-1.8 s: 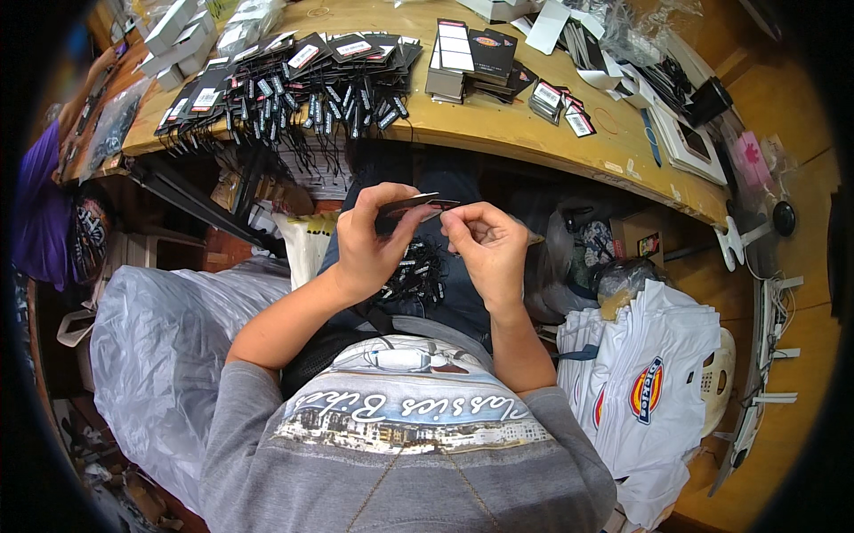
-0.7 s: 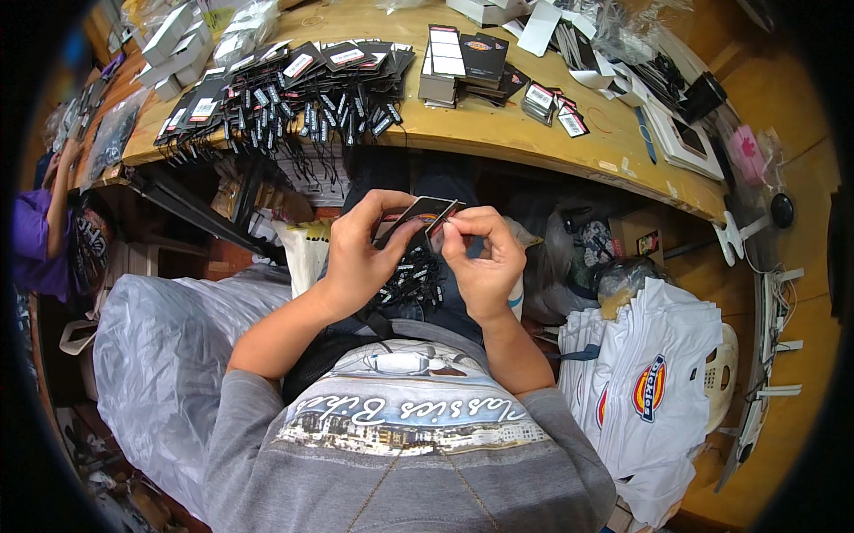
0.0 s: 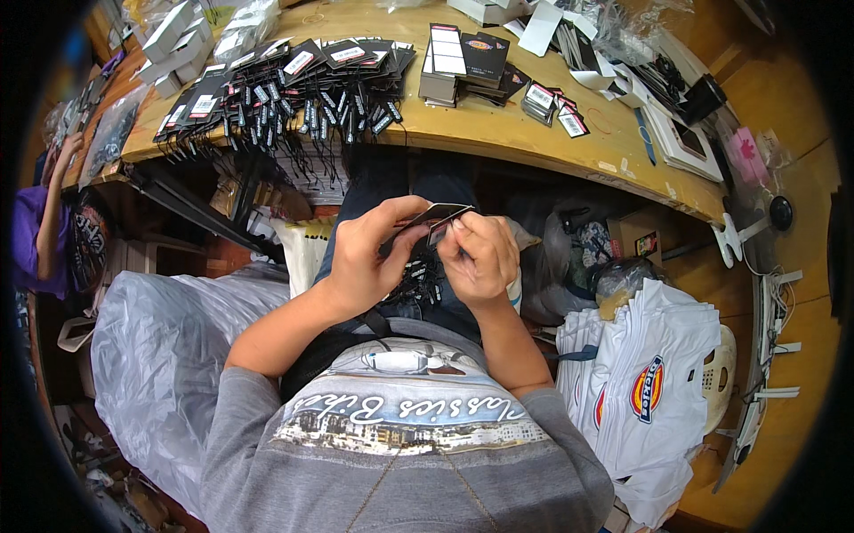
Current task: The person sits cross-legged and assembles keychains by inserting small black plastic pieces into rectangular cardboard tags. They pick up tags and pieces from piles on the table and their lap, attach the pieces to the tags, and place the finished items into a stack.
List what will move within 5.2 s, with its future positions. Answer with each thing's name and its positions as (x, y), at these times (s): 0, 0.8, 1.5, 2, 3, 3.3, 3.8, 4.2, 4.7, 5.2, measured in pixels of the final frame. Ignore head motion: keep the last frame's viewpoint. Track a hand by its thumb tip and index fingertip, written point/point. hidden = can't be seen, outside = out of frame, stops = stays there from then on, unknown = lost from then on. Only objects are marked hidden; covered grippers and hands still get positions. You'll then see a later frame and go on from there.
black and white hang tag set: (432, 217) (428, 218) (432, 218) (430, 219) (432, 243) (433, 261) (416, 270) (421, 245) (411, 239) (466, 230)
black string fastener: hidden hidden hidden hidden (457, 245) (465, 223) (468, 216) (464, 217) (456, 220) (483, 159)
left hand: (417, 230)/(420, 207) (414, 242)/(438, 222) (407, 218)/(413, 209) (406, 222)/(418, 216) (384, 193)/(381, 195) (398, 199)/(408, 190) (435, 211)/(442, 199) (439, 219)/(432, 203) (445, 206)/(443, 187) (470, 195)/(471, 178)
right hand: (448, 225)/(460, 226) (442, 223)/(458, 220) (430, 230)/(446, 230) (429, 231)/(443, 229) (448, 248)/(442, 241) (468, 232)/(462, 216) (475, 221)/(478, 206) (472, 222)/(478, 208) (457, 229)/(460, 215) (480, 157)/(488, 166)

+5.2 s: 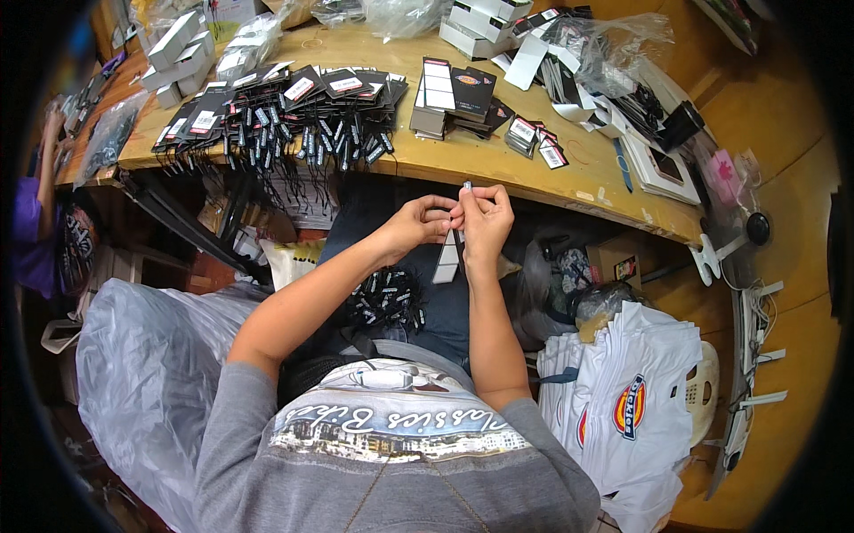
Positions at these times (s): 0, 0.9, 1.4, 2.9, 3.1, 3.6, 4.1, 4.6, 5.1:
black and white hang tag set: (450, 256) (432, 243) (132, 116) (178, 123) stops
black string fastener: (467, 189) (395, 305) hidden hidden hidden hidden hidden hidden hidden
long white size tag: (438, 84) (438, 84) (438, 84) (439, 72) (442, 64) (455, 145) (420, 206) (363, 242) (333, 271)
black Dickies tag: (472, 89) (472, 89) (472, 89) (469, 89) (480, 77) (481, 103) (446, 168) (382, 202) (350, 234)
small barcode tag: hidden hidden hidden hidden hidden (555, 155) (551, 152) (383, 194) (351, 227)
left hand: (454, 223)/(455, 207) (415, 264)/(426, 269) (134, 136)/(126, 129) (442, 58)/(440, 31) (445, 42)/(438, 24) (477, 73)/(473, 69) (441, 145)/(441, 139) (376, 178)/(376, 170) (345, 208)/(351, 200)
right hand: (465, 188)/(472, 196) (401, 336)/(404, 324) (413, 344)/(401, 311) (471, 91)/(479, 70) (492, 62)/(500, 51) (550, 100)/(551, 104) (557, 144)/(565, 140) (439, 218)/(439, 214) (420, 268)/(418, 264)

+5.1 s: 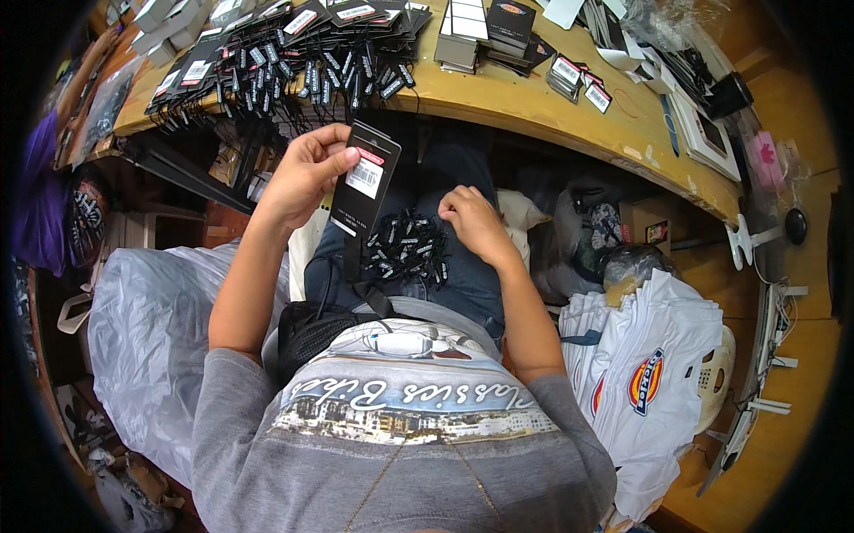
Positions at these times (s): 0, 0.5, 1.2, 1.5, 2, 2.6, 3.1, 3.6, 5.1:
long white size tag: (343, 224) (349, 242) (355, 274) (362, 299) (369, 336) (368, 333) (383, 322) (394, 311) hidden
black Dickies tag: (364, 180) (371, 199) (397, 264) (397, 268) (398, 276) (398, 279) (410, 268) (403, 252) (426, 199)
small barcode tag: (366, 172) (374, 190) (401, 260) (400, 262) (399, 261) (395, 265) (408, 250) (399, 229) hidden
black string fastener: hidden (424, 219) (433, 227) (433, 233) (434, 243) (435, 256) (468, 230) (459, 239) (458, 195)
left hand: (358, 151)/(365, 141) (372, 170)/(379, 164) (407, 250)/(414, 241) (400, 241)/(409, 239) (393, 231)/(421, 225) (381, 237)/(405, 227) (400, 228)/(418, 223) (396, 207)/(409, 202) (430, 200)/(424, 183)
right hand: (445, 216)/(443, 211) (435, 223)/(437, 216) (460, 233)/(460, 228) (423, 255)/(416, 206) (409, 244)/(415, 222) (400, 261)/(400, 249) (491, 222)/(493, 214) (507, 247)/(504, 230) (454, 195)/(471, 196)

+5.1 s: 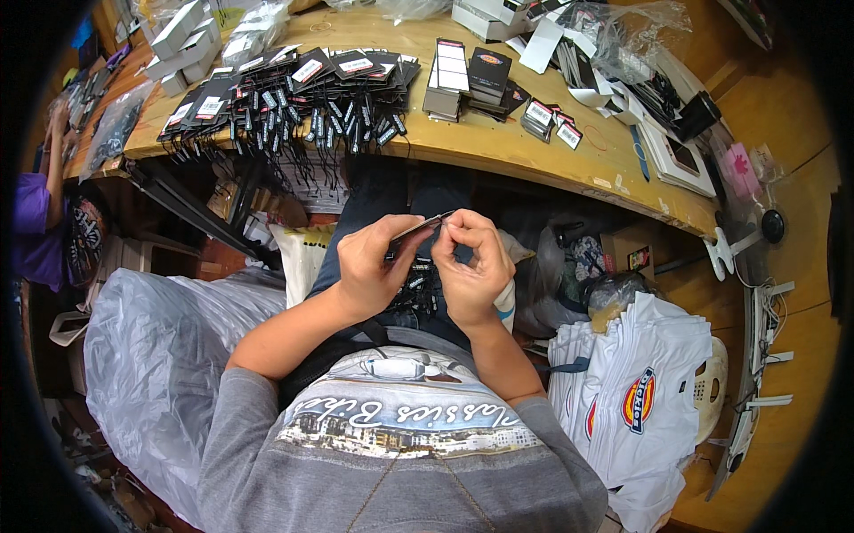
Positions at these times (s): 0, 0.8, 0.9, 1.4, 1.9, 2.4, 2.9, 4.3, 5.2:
long white size tag: hidden (375, 235) (375, 236) (427, 227) (430, 232) (427, 230) (428, 231) hidden (410, 257)
black Dickies tag: (419, 228) (413, 238) (416, 238) (406, 216) (427, 234) (407, 235) (424, 232) (328, 246) (416, 269)
small barcode tag: hidden hidden hidden (377, 215) (387, 214) (397, 213) (415, 233) (307, 236) hidden
black string fastener: (444, 229) hidden hidden hidden hidden hidden hidden (389, 261) (437, 275)
left hand: (420, 234)/(415, 219) (405, 246)/(412, 240) (406, 247)/(414, 240) (392, 224)/(394, 207) (397, 250)/(411, 225) (383, 222)/(391, 208) (398, 238)/(414, 225) (258, 193)/(267, 186) (376, 221)/(381, 219)
right hand: (441, 230)/(456, 229) (428, 228)/(427, 228) (428, 228)/(425, 231) (429, 234)/(436, 232) (431, 234)/(439, 235) (424, 240)/(434, 240) (420, 242)/(434, 240) (423, 269)/(417, 264) (448, 272)/(448, 270)

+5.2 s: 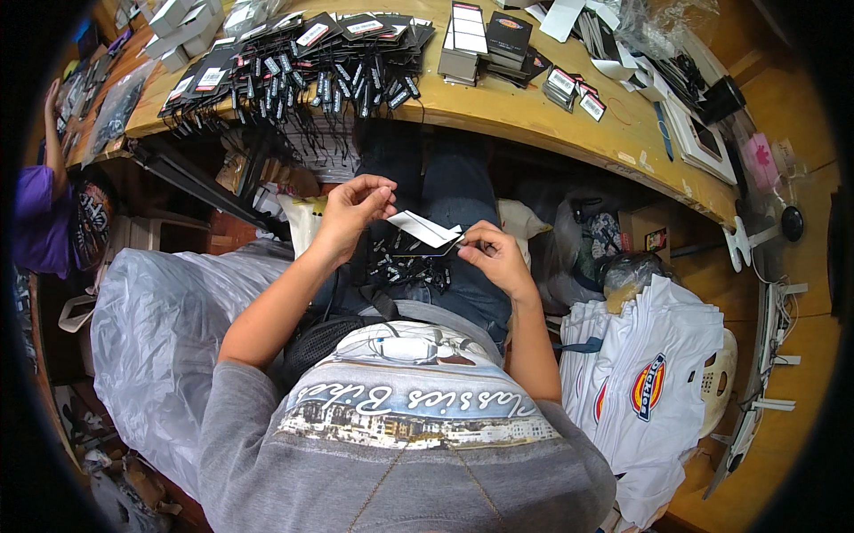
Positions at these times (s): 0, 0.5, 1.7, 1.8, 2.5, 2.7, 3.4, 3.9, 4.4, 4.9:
long white size tag: (423, 228) (419, 253) (427, 230) (435, 229) hidden hidden hidden hidden hidden hidden
black Dickies tag: (430, 240) (430, 256) (432, 231) (440, 230) (462, 196) (471, 179) (135, 75) (158, 96) (166, 96) (166, 96)
small barcode tag: hidden hidden hidden hidden (473, 182) (474, 176) (100, 99) (144, 108) (159, 103) (159, 103)
black string fastener: (451, 247) (463, 235) (470, 214) (476, 202) (500, 133) (494, 136) hidden hidden hidden hidden
left hand: (387, 189)/(393, 188) (428, 219)/(431, 210) (465, 211)/(467, 170) (471, 202)/(469, 161) (482, 169)/(486, 162) (470, 169)/(475, 164) (115, 111)/(90, 106) (150, 105)/(114, 132) (162, 89)/(143, 96) (166, 143)/(171, 146)
right hand: (463, 244)/(463, 242) (474, 236)/(463, 229) (478, 216)/(477, 208) (484, 206)/(483, 199) (502, 135)/(505, 131) (501, 138)/(505, 136) (433, 284)/(434, 237) (466, 250)/(476, 205) (479, 244)/(487, 206) (495, 235)/(509, 202)

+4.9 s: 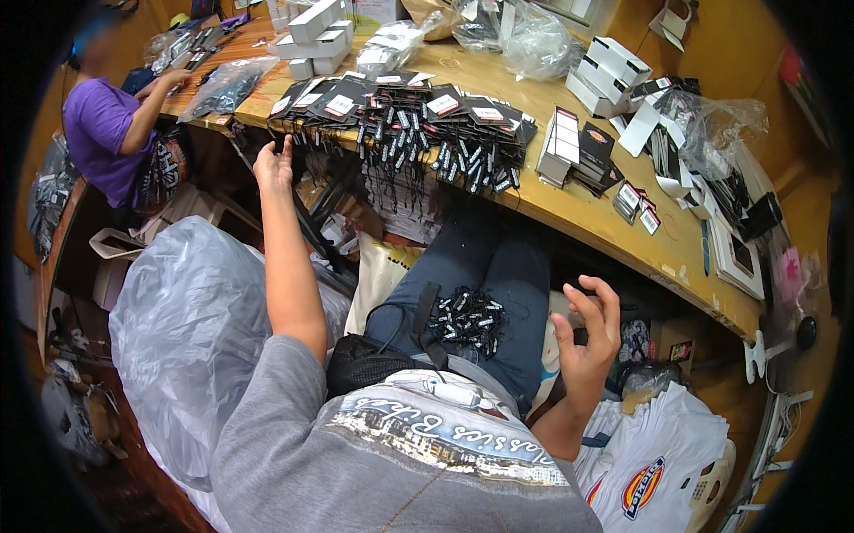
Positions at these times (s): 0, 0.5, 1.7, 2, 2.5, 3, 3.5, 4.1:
long white size tag: (567, 135) (567, 135) (570, 123) (582, 164) (531, 210) (485, 249) (445, 281) (451, 295)
black Dickies tag: (595, 145) (595, 145) (610, 137) (620, 154) (574, 204) (529, 254) (468, 265) (472, 284)
small barcode tag: hidden (650, 219) (650, 219) (650, 219) (651, 219) (536, 245) (471, 241) (478, 258)
left hand: (269, 140)/(270, 145) (255, 154)/(265, 144) (573, 97)/(574, 77) (614, 118)/(607, 104) (577, 170)/(576, 159) (533, 229)/(534, 215) (464, 224)/(473, 222) (471, 240)/(479, 232)
right hand: (554, 315)/(572, 291) (573, 310)/(582, 293) (614, 115)/(617, 106) (634, 122)/(629, 112) (656, 220)/(666, 221) (557, 240)/(562, 237) (506, 294)/(513, 292) (561, 287)/(556, 276)

